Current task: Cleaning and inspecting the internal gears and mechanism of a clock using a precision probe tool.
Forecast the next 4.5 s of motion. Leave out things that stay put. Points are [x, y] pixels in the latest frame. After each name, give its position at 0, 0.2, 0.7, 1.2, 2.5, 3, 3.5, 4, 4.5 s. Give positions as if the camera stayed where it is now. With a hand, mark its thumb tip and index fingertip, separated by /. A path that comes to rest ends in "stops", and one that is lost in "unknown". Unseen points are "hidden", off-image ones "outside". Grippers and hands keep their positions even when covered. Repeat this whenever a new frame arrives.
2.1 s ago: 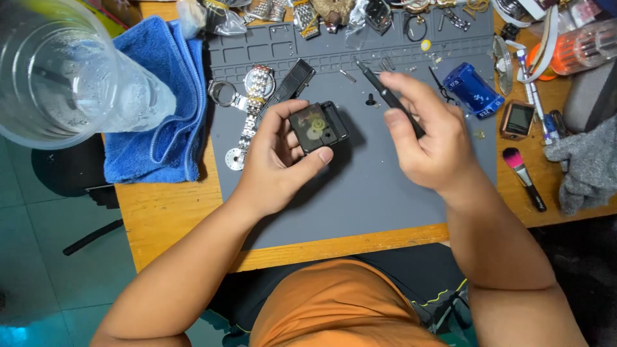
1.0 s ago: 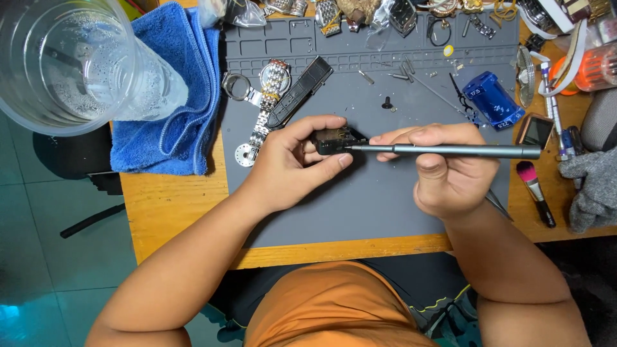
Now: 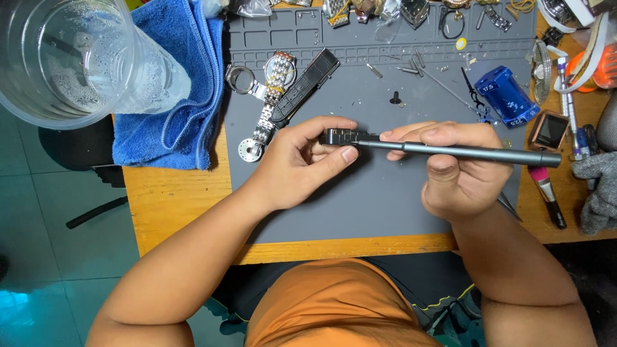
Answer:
black clock movement housing: [344, 138] [348, 135] [309, 139] [331, 144] [329, 161] [325, 158] [317, 150] [316, 148] [332, 168]
gray precision screwdriver: [458, 151] [455, 154] [463, 161] [433, 175] [412, 157] [405, 169] [390, 196] [382, 205] [426, 158]
translucent dark clock cover: hidden hidden hidden [329, 136] [327, 154] [325, 152] [315, 142] [314, 140] [332, 159]
left hand: [351, 156]/[355, 129] [347, 149]/[357, 129] [294, 139]/[310, 134] [323, 145]/[342, 120] [308, 121]/[347, 139] [305, 119]/[344, 134] [283, 103]/[334, 122] [282, 101]/[332, 120] [318, 128]/[349, 146]
right hand: [438, 157]/[430, 134] [436, 162]/[426, 141] [443, 168]/[436, 144] [412, 183]/[403, 162] [387, 164]/[380, 154] [377, 173]/[371, 160] [366, 192]/[363, 176] [360, 201]/[359, 187] [406, 161]/[396, 155]

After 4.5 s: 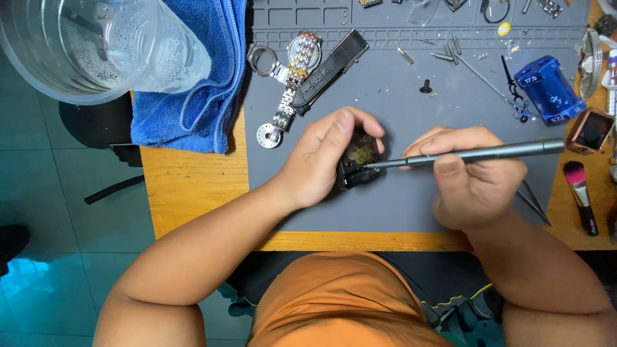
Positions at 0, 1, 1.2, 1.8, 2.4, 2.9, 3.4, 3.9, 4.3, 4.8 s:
black clock movement housing: [359, 160] [366, 111] [369, 120] [365, 112] [360, 108] [359, 122] [357, 120] [364, 126] [360, 128] [358, 128]
gray precision screwdriver: [465, 155] [506, 156] [464, 177] [451, 177] [419, 177] [444, 173] [426, 185] [461, 166] [543, 208] hidden
translucent dark clock cover: [360, 150] [361, 103] [362, 114] hidden hidden hidden hidden hidden hidden hidden
left hand: [348, 116]/[378, 137] [364, 134]/[373, 83] [374, 136]/[379, 94] [371, 125]/[375, 97] [368, 119]/[369, 94] [369, 137]/[370, 112] [366, 131]/[374, 104] [373, 137]/[379, 110] [368, 141]/[373, 113] [364, 145]/[373, 114]
right hand: [443, 157]/[430, 149] [502, 166]/[492, 140] [448, 181]/[441, 157] [433, 185]/[423, 152] [401, 171]/[394, 160] [434, 165]/[411, 164] [407, 181]/[391, 171] [461, 161]/[417, 156] [569, 181]/[460, 146] unknown

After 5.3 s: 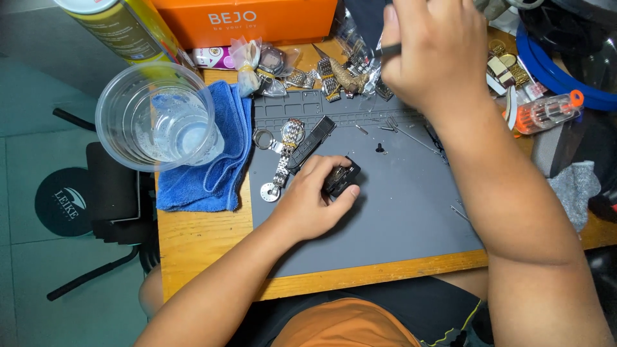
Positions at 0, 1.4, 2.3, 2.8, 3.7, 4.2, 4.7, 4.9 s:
black clock movement housing: [341, 177] [360, 161] [342, 175] [326, 174] stops
gray precision screwdriver: hidden [395, 188] [439, 198] [394, 204] [386, 208] [381, 206] [387, 204] [387, 204]
translucent dark clock cover: hidden [354, 160] [335, 174] hidden hidden hidden hidden hidden
left hand: [353, 191]/[350, 167] [350, 186]/[339, 142] [350, 198]/[347, 149] [338, 188]/[343, 152] [335, 177]/[339, 156] [333, 182]/[339, 159] stops

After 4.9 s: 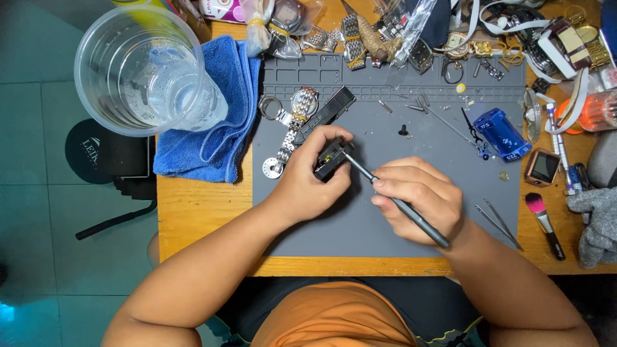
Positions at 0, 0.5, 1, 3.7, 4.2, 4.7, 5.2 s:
black clock movement housing: [332, 159] [356, 175] [358, 169] [354, 180] [359, 177] [368, 167] [378, 164]
gray precision screwdriver: [396, 199] [416, 160] [404, 157] hidden [465, 129] [448, 141] [424, 152]
translucent dark clock cover: hidden [356, 169] [360, 164] [405, 167] [405, 167] [405, 167] hidden
white plastic gear: hidden hidden hidden [351, 172] [356, 168] [363, 160] [370, 157]
yellow-green plastic gear: hidden hidden hidden [355, 179] [360, 175] [369, 165] [376, 164]
left hand: [344, 165]/[349, 135] [344, 189]/[363, 142] [357, 196]/[366, 135] [357, 215]/[372, 135] [357, 204]/[373, 139] [379, 190]/[363, 121] [376, 186]/[382, 132]
right hand: [377, 197]/[375, 187] [356, 185]/[379, 158] [360, 178]/[372, 153] unknown

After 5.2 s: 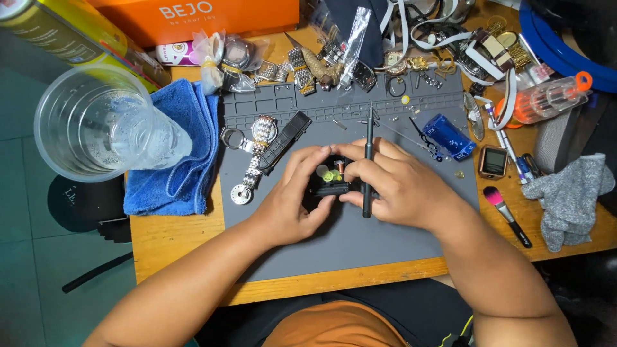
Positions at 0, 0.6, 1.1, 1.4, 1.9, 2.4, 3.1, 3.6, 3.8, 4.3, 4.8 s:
gray precision screwdriver: [368, 160] [379, 158] [373, 158] [374, 159] [375, 158] [374, 155] [376, 159] [410, 134] [403, 133] [379, 128] [393, 141]
translucent dark clock cover: hidden hidden hidden hidden hidden hidden [356, 170] [383, 156] [379, 157] [377, 159] [374, 162]
left hand: [334, 197]/[327, 146] [313, 183]/[324, 149] [308, 165]/[330, 152] [309, 166]/[329, 154] [305, 166]/[324, 154] [307, 165]/[326, 156] [310, 169]/[319, 161] stops
right hand: [342, 196]/[352, 180] [340, 193]/[348, 179] [340, 192]/[343, 173] [341, 194]/[343, 174] [339, 193]/[341, 174] [338, 194]/[342, 168] [371, 191]/[365, 170] [401, 157]/[392, 146] [401, 160]/[386, 144] [359, 149]/[357, 140] [379, 161]/[376, 153]

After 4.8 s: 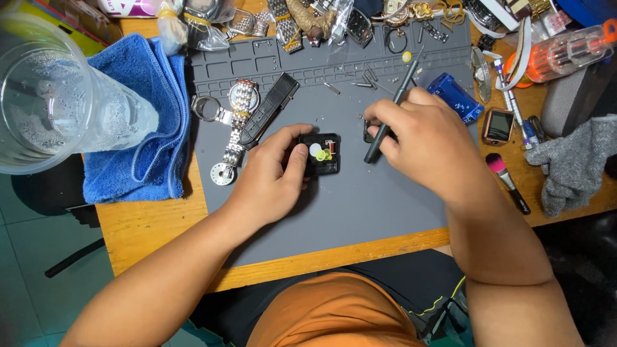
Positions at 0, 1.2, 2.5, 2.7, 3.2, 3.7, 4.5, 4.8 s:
black clock movement housing: [320, 154] [323, 131] [326, 132] [326, 129] [324, 125] [317, 134] [312, 133] [312, 133]
gray precision screwdriver: [394, 106] [369, 115] [376, 117] [375, 118] [379, 116] [378, 125] [390, 158] [384, 155]
white plastic gear: [315, 149] hidden [329, 160] stops
yellow-green plastic gear: [321, 155] [323, 140] hidden hidden [326, 149] hidden hidden hidden
yellow-green plastic gear: [326, 153] [329, 134] hidden hidden [329, 147] stops
left hand: [296, 145]/[310, 131] [308, 147]/[317, 123] [323, 163]/[329, 149] [320, 158]/[322, 143] [307, 142]/[307, 128] [295, 132]/[294, 121] [287, 127]/[291, 116] [287, 127]/[290, 116]
right hand: [377, 130]/[375, 121] [345, 140]/[342, 126] [348, 142]/[352, 127] [349, 144]/[352, 127] [352, 137]/[355, 125] [358, 133]/[352, 119] [367, 151]/[364, 140] [362, 150]/[357, 138]

